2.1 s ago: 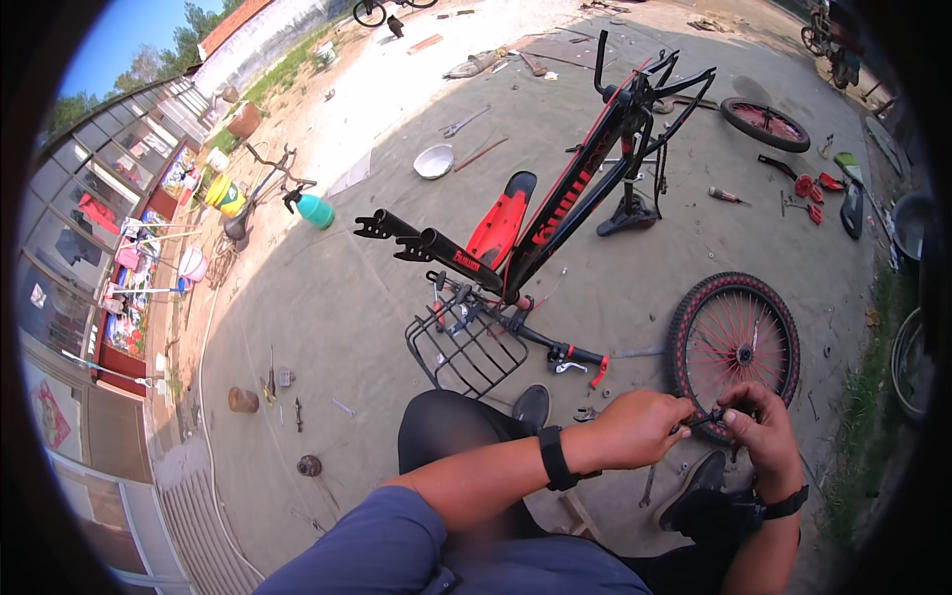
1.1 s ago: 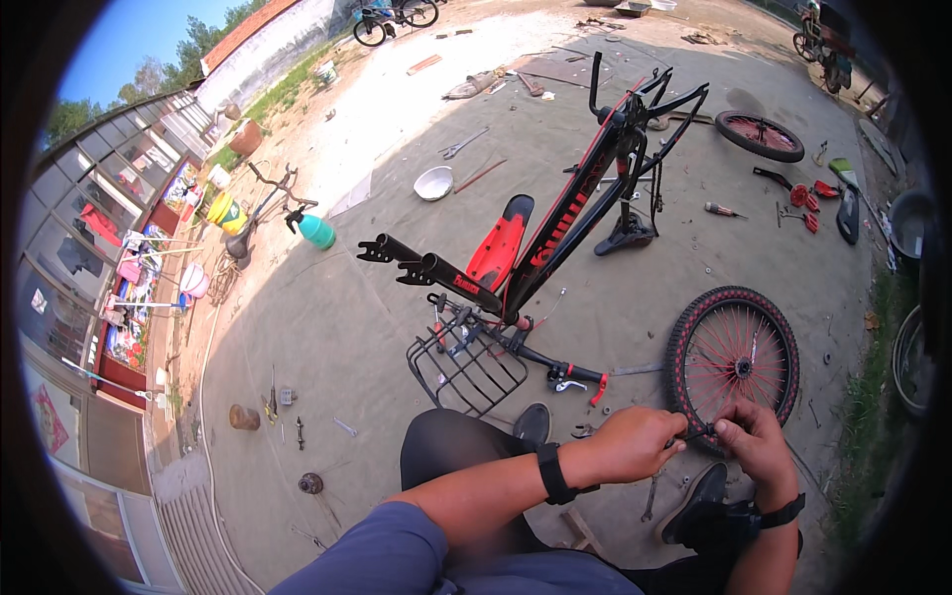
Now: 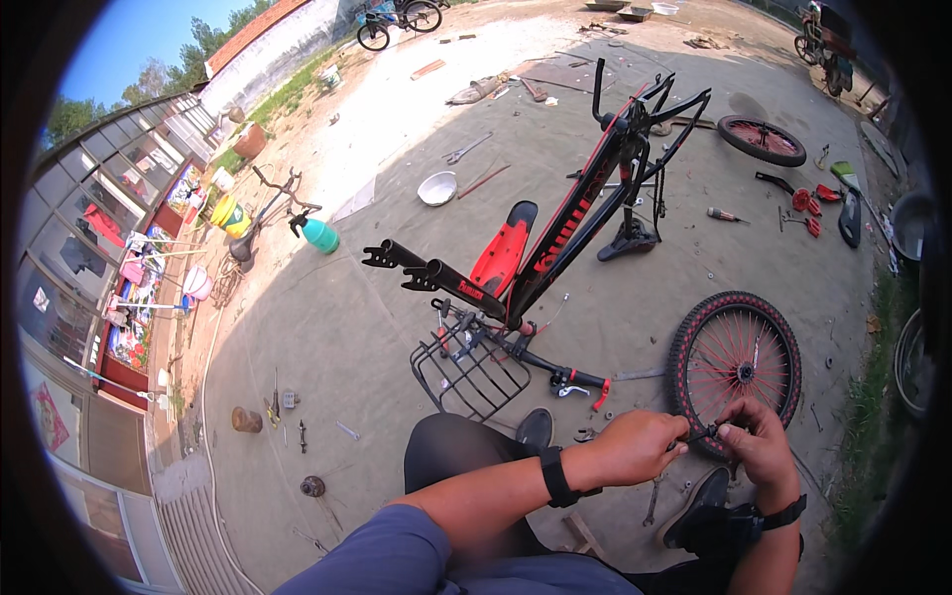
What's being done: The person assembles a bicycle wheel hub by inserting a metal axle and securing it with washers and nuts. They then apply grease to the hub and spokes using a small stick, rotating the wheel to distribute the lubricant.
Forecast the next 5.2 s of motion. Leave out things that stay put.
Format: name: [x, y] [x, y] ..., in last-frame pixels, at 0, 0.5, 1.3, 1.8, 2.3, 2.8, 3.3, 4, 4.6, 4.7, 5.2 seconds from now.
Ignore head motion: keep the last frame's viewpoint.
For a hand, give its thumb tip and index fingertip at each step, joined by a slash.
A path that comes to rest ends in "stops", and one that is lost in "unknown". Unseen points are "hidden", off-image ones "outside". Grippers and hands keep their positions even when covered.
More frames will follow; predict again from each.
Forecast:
dark threaded metal axle: [698, 433] [696, 432] [696, 437] [695, 437] [696, 436] [696, 439] [697, 435] [692, 443] [672, 444] [673, 443] [668, 430]
right hand: [721, 432]/[722, 421] [717, 422]/[717, 423] [706, 435]/[709, 431] [701, 443]/[709, 436] [702, 444]/[710, 436] [702, 441]/[710, 434] [703, 441]/[708, 431] [699, 443]/[704, 434] [688, 438]/[690, 432] [688, 438]/[690, 431] [685, 429]/[691, 422]

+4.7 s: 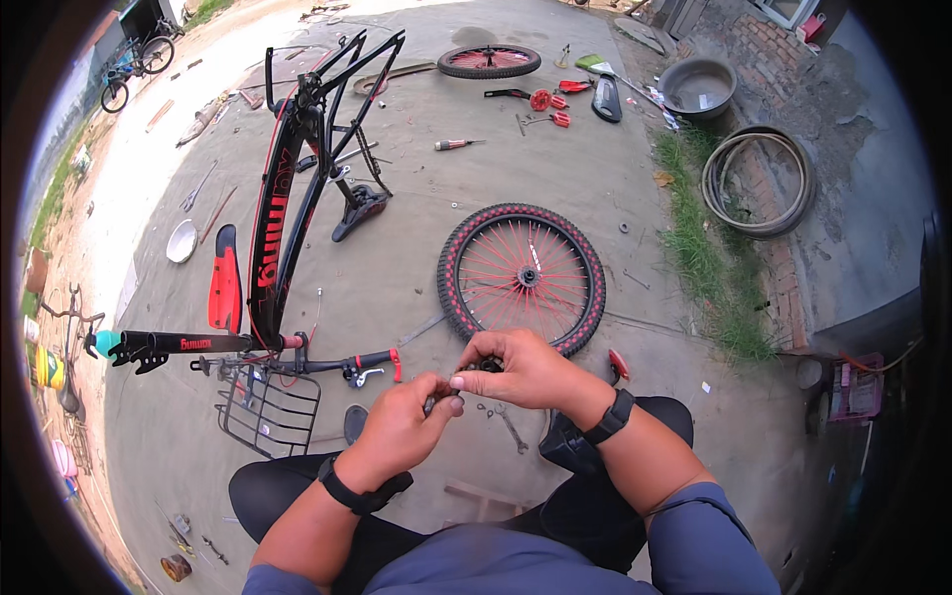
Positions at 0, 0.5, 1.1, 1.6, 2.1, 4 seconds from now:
shiny combination wrench: [430, 403] [408, 392] stops
left hand: [455, 402]/[449, 396] [447, 394]/[433, 385] [448, 389]/[441, 382] [445, 390]/[443, 390] [450, 394]/[441, 394] [447, 385]/[439, 384]

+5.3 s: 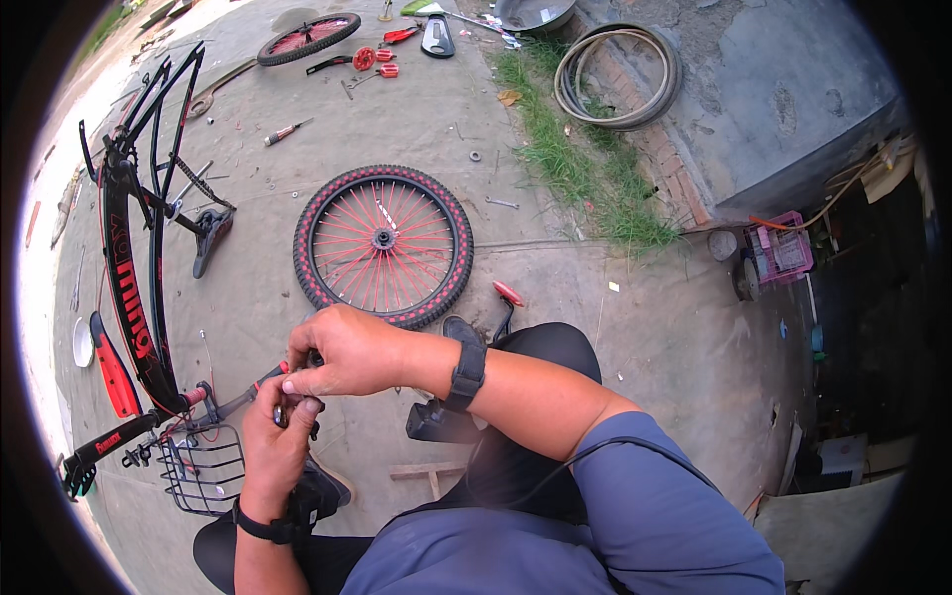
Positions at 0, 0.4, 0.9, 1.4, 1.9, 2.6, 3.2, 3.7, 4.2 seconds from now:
dark threaded metal axle: [299, 402] [303, 405] [300, 404] [311, 386] [310, 389] [319, 399] [302, 409] [295, 406] [280, 401]
rusty open-end wrench: hidden hidden hidden hidden hidden hidden [392, 372] [395, 373] [414, 381]
shiny combination wrench: [280, 416] [279, 417] [278, 417] [295, 412] [294, 414] [299, 416] [278, 412] [269, 407] [254, 405]
black axle cone nut: hidden hidden hidden [315, 370] [312, 372] [319, 377] [294, 361] [281, 356] [261, 351]
dark round spacer nut: hidden hidden hidden [328, 356] [335, 343] [341, 347] [329, 340] [340, 347] [362, 354]
left hand: [311, 395]/[304, 390] [305, 392]/[308, 398] [302, 393]/[306, 396] [315, 395]/[317, 395] [315, 398]/[315, 397] [322, 402]/[325, 403] [299, 391]/[308, 396] [287, 382]/[294, 386] [268, 378]/[278, 383]
right hand: [297, 388]/[303, 371] [298, 389]/[302, 370] [298, 388]/[310, 367] [308, 396]/[311, 369] [311, 382]/[323, 367] [321, 391]/[325, 370] [309, 313]/[311, 345] [320, 321]/[317, 345] [342, 340]/[343, 356]

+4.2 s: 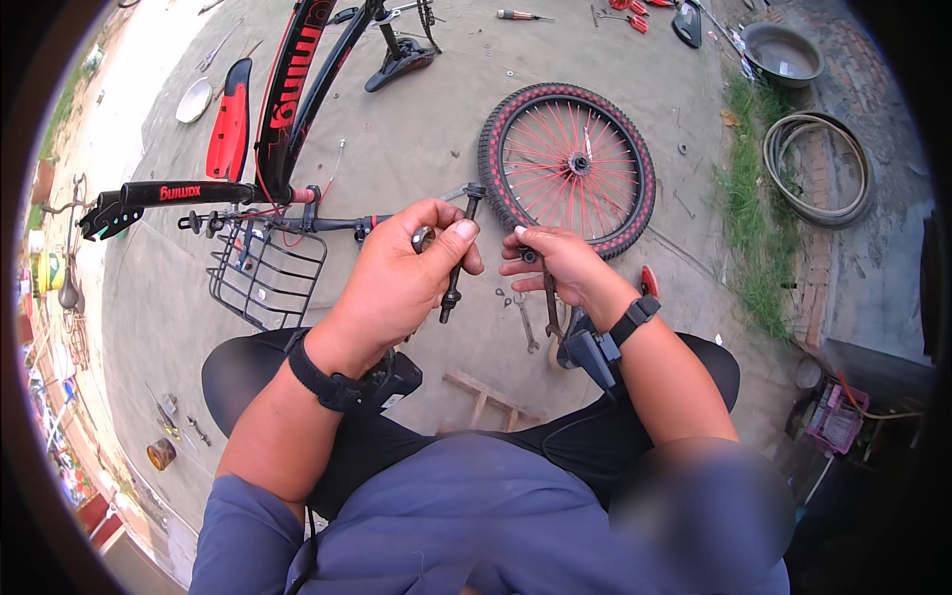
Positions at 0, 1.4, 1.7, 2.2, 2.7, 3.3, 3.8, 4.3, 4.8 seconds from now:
dark threaded metal axle: [460, 254] [428, 232] [424, 227] [485, 215] [509, 260] [518, 276] stops
rusty open-end wrench: [552, 308] [510, 354] [505, 344] [487, 317] [487, 317] hidden hidden hidden hidden
shiny combination wrench: [422, 241] [388, 235] [382, 226] [447, 228] [478, 274] [487, 290] [496, 291] stops
black axle cone nut: [474, 190] [429, 185] [427, 171] [508, 193] [531, 246] [537, 267] [545, 266] stops
left hand: [466, 223]/[468, 234] [425, 209]/[433, 223] [424, 199]/[431, 213] [492, 227]/[477, 219] [502, 274]/[491, 260] [522, 297]/[507, 274] stops
right hand: [520, 230]/[506, 244] [502, 302]/[502, 307] [501, 299]/[506, 303] [557, 204]/[549, 187] [525, 262]/[527, 238] [535, 286]/[531, 257] [538, 285]/[538, 257] [539, 281]/[539, 255] [541, 277]/[541, 252]

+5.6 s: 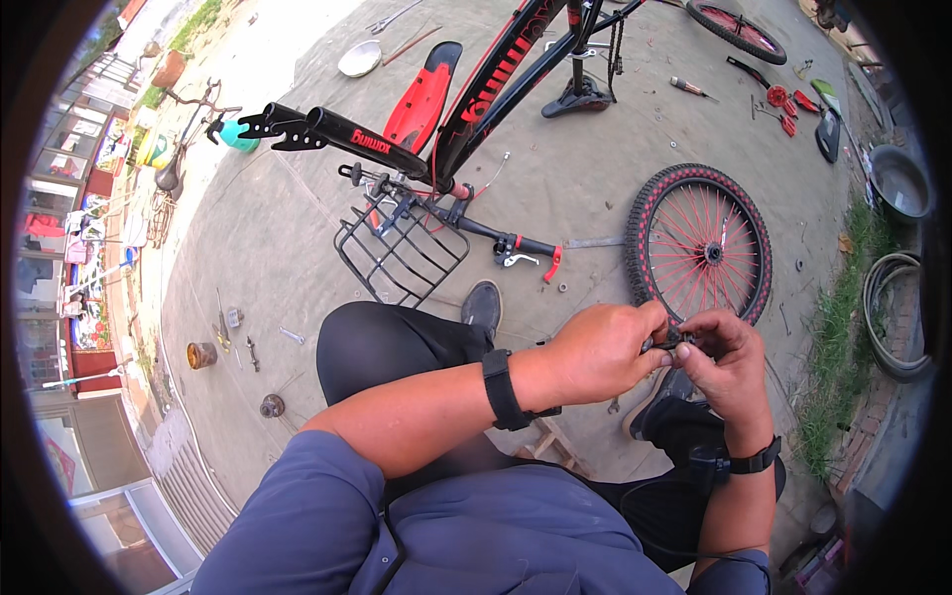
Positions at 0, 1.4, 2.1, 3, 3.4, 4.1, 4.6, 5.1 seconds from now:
dark threaded metal axle: [663, 342] [665, 344] [667, 339] [675, 326] [685, 318] [709, 320] [721, 321] [717, 319]
black axle cone nut: [683, 338] [687, 338] [685, 334] hidden hidden hidden hidden [745, 311]
left hand: [665, 359]/[656, 334] [665, 358]/[657, 336] [665, 360]/[656, 337] [662, 347]/[649, 333] [661, 339]/[653, 327] [677, 343]/[676, 327] [688, 339]/[685, 327] [689, 341]/[686, 325]
right hand: [676, 350]/[682, 328] [678, 349]/[684, 327] [678, 347]/[683, 327] [680, 326]/[687, 311] [701, 315]/[702, 300] [731, 309]/[730, 290] [740, 315]/[741, 296] [733, 310]/[735, 291]

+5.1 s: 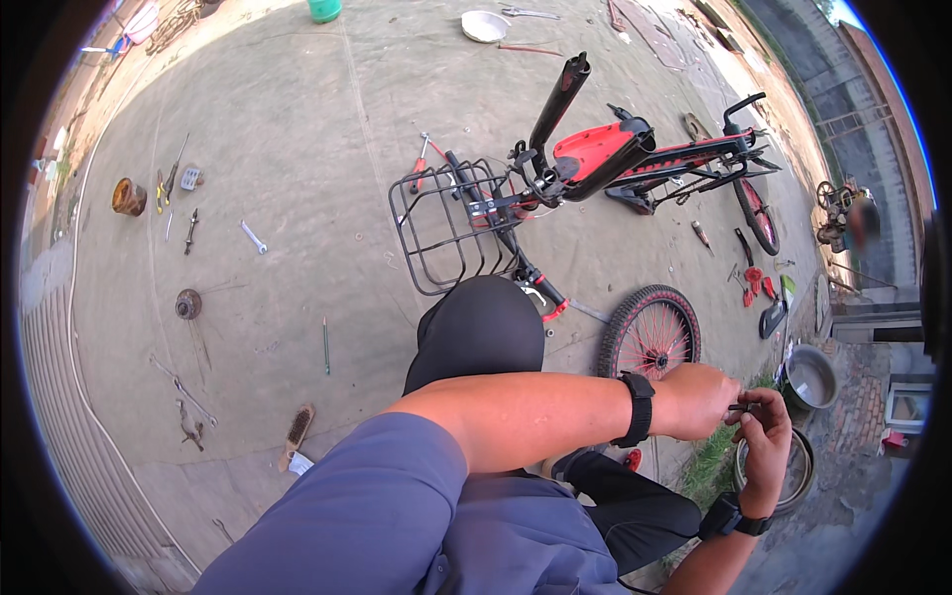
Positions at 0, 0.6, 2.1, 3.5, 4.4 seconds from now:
dark threaded metal axle: [735, 408] [725, 378] [688, 392] hidden [536, 392]
shiny combination wrench: hidden hidden [689, 366] [517, 371] hidden
left hand: [716, 414]/[713, 406] [721, 387]/[711, 374] [698, 389]/[684, 378] [531, 407]/[529, 408] [532, 370]/[532, 361]
right hand: [747, 405]/[748, 397] [739, 409]/[739, 393] [730, 460]/[730, 449] [662, 406]/[663, 401] [608, 397]/[613, 389]

